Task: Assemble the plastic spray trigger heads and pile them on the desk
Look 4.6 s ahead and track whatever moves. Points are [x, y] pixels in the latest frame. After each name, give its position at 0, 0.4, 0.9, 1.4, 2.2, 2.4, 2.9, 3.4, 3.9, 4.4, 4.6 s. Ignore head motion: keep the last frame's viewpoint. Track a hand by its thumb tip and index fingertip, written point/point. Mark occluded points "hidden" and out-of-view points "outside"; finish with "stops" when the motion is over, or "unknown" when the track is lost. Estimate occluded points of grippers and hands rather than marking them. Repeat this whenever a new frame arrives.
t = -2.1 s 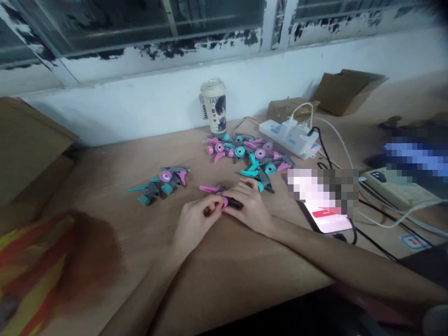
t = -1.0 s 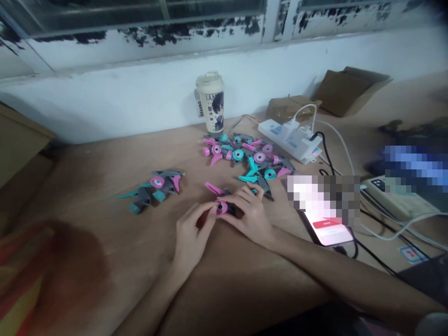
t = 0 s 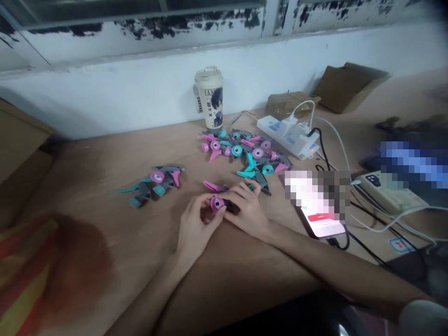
pink and grey spray trigger head: [220, 198] [186, 185] [187, 176] stops
teal and grey spray trigger head: [256, 177] [256, 177] [256, 177] [256, 177] [256, 182] [251, 185] [219, 196] [220, 204] [219, 203] [223, 198] [224, 197]
pink and grey spray trigger head: [165, 175] [165, 175] [145, 177] [155, 179] stops
left hand: [222, 210]/[215, 200] [190, 193]/[182, 181] [144, 179]/[134, 182] [151, 183]/[133, 179] [262, 196]/[251, 185] [252, 195]/[251, 189] [221, 209]/[213, 202] [219, 213]/[219, 207] [218, 213]/[219, 209] [217, 209]/[215, 204] [216, 209]/[216, 207]
right hand: [221, 206]/[217, 200] [212, 215]/[219, 189] [213, 210]/[220, 188] [213, 210]/[220, 192] [219, 263]/[218, 250] [245, 228]/[243, 217] [222, 213]/[217, 197] [221, 213]/[219, 207] [219, 213]/[215, 208] [223, 208]/[219, 202] [224, 207]/[220, 201]

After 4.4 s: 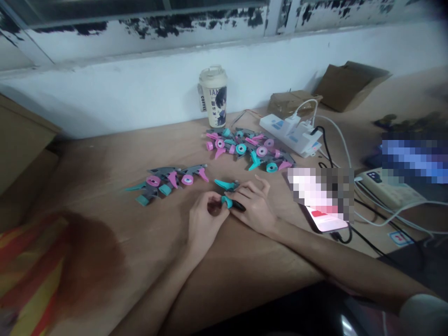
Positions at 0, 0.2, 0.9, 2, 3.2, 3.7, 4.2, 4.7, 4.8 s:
teal and grey spray trigger head: [230, 194] [230, 194] [233, 189] [230, 196] [228, 198] [233, 181] [179, 174] [177, 171] [177, 171]
teal and grey spray trigger head: [266, 162] [266, 162] [266, 162] [266, 162] [266, 162] [266, 162] [266, 162] [257, 163] [255, 163]
left hand: [224, 205]/[222, 201] [223, 206]/[223, 204] [212, 194]/[214, 199] [223, 208]/[224, 203] [227, 214]/[230, 213] [206, 199]/[206, 198] [214, 207]/[212, 209] [216, 208]/[217, 205] [216, 208]/[218, 205]
right hand: [229, 204]/[225, 199] [230, 203]/[226, 197] [230, 198]/[231, 190] [229, 207]/[226, 198] [230, 208]/[225, 199] [226, 191]/[230, 180] [174, 182]/[178, 172] [215, 171]/[212, 164] [240, 163]/[238, 160]

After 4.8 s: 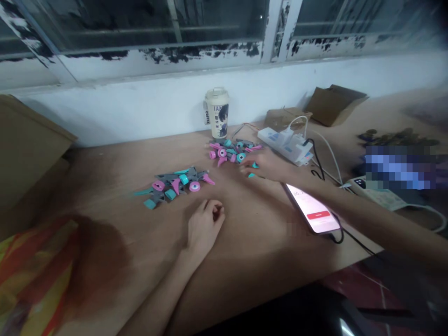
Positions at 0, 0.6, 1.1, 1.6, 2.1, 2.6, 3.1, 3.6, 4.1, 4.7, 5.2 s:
pink and grey spray trigger head: [199, 180] [199, 180] [199, 180] [199, 180] [192, 181] [183, 183] [174, 185] stops
teal and grey spray trigger head: [185, 175] [185, 175] [185, 175] [185, 175] [170, 174] [159, 172] stops
teal and grey spray trigger head: [255, 170] [258, 173] [242, 199] [228, 186] [229, 190] [229, 194] [227, 194] [228, 194] [225, 202] [222, 208] [221, 207]
pink and grey spray trigger head: [166, 182] [166, 182] [166, 182] [166, 182] [148, 186] [135, 191] [136, 186] stops
teal and grey spray trigger head: [152, 197] [152, 197] [152, 197] [152, 197] [142, 202] [129, 207] stops
left hand: [220, 211]/[222, 208] [219, 210]/[221, 208] [219, 212]/[221, 210] [206, 199]/[207, 197] [191, 189]/[185, 175] [198, 190]/[199, 179] [135, 189]/[138, 181] [135, 189]/[137, 187] [219, 210]/[219, 207] [223, 217]/[221, 213] [222, 216]/[220, 214]
right hand: [242, 170]/[240, 167] [260, 186]/[260, 177] [247, 221]/[238, 199] [221, 196]/[225, 187] [222, 201]/[225, 190] [221, 205]/[224, 193] [221, 207]/[223, 194] [221, 208]/[222, 194] [221, 212]/[219, 203] [223, 218]/[221, 211] [222, 218]/[216, 213]

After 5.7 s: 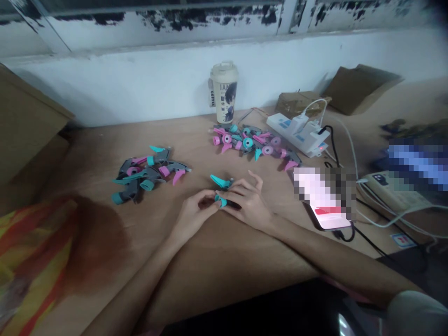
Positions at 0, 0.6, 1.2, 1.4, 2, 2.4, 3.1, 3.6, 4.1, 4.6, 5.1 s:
left hand: [221, 204]/[222, 199] [220, 205]/[218, 204] [218, 206]/[217, 203] [217, 205]/[217, 202] [221, 201]/[215, 200] [221, 205]/[217, 201] [221, 208]/[219, 204] [221, 208]/[220, 201] [218, 205]/[219, 201] [217, 202]/[212, 199] [214, 202]/[214, 204]

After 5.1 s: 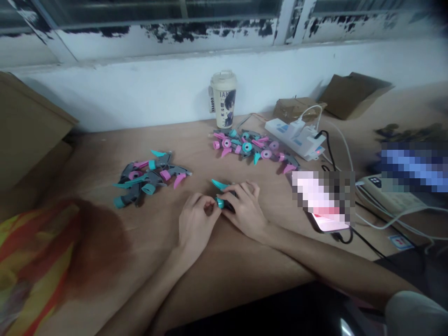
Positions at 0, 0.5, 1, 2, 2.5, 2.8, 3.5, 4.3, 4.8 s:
teal and grey spray trigger head: [224, 195] [221, 198] [222, 198] [224, 196] [224, 196] [222, 196] [221, 199] [200, 189] [134, 177]
left hand: [215, 206]/[214, 208] [214, 200]/[216, 206] [218, 206]/[216, 204] [215, 202]/[218, 199] [220, 206]/[225, 201] [222, 207]/[220, 198] [224, 210]/[227, 202] [204, 195]/[196, 180] [139, 174]/[129, 173]
right hand: [223, 207]/[219, 199] [219, 207]/[220, 196] [220, 208]/[219, 198] [222, 204]/[221, 196] [223, 205]/[222, 197] [224, 203]/[223, 195] [223, 205]/[223, 198] [216, 214]/[217, 191] [219, 207]/[221, 189]

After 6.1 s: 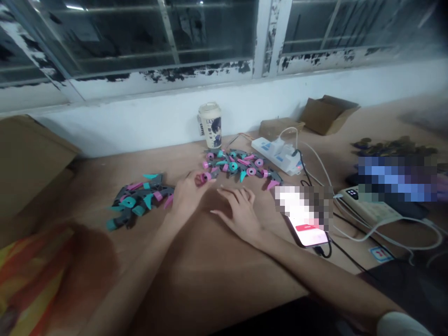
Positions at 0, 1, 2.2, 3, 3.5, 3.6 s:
pink and grey spray trigger head: [206, 177] [217, 215] [215, 212] [218, 209] [217, 215] [218, 215]
left hand: [213, 180]/[206, 178] [213, 222]/[213, 215] [209, 220]/[209, 222] [204, 213]/[206, 215] [210, 219]/[205, 221] [210, 220]/[207, 220]
right hand: [215, 211]/[218, 193] [215, 221]/[212, 214] [216, 219]/[211, 215] [218, 213]/[217, 205] [215, 221]/[213, 213] [215, 221]/[213, 214]

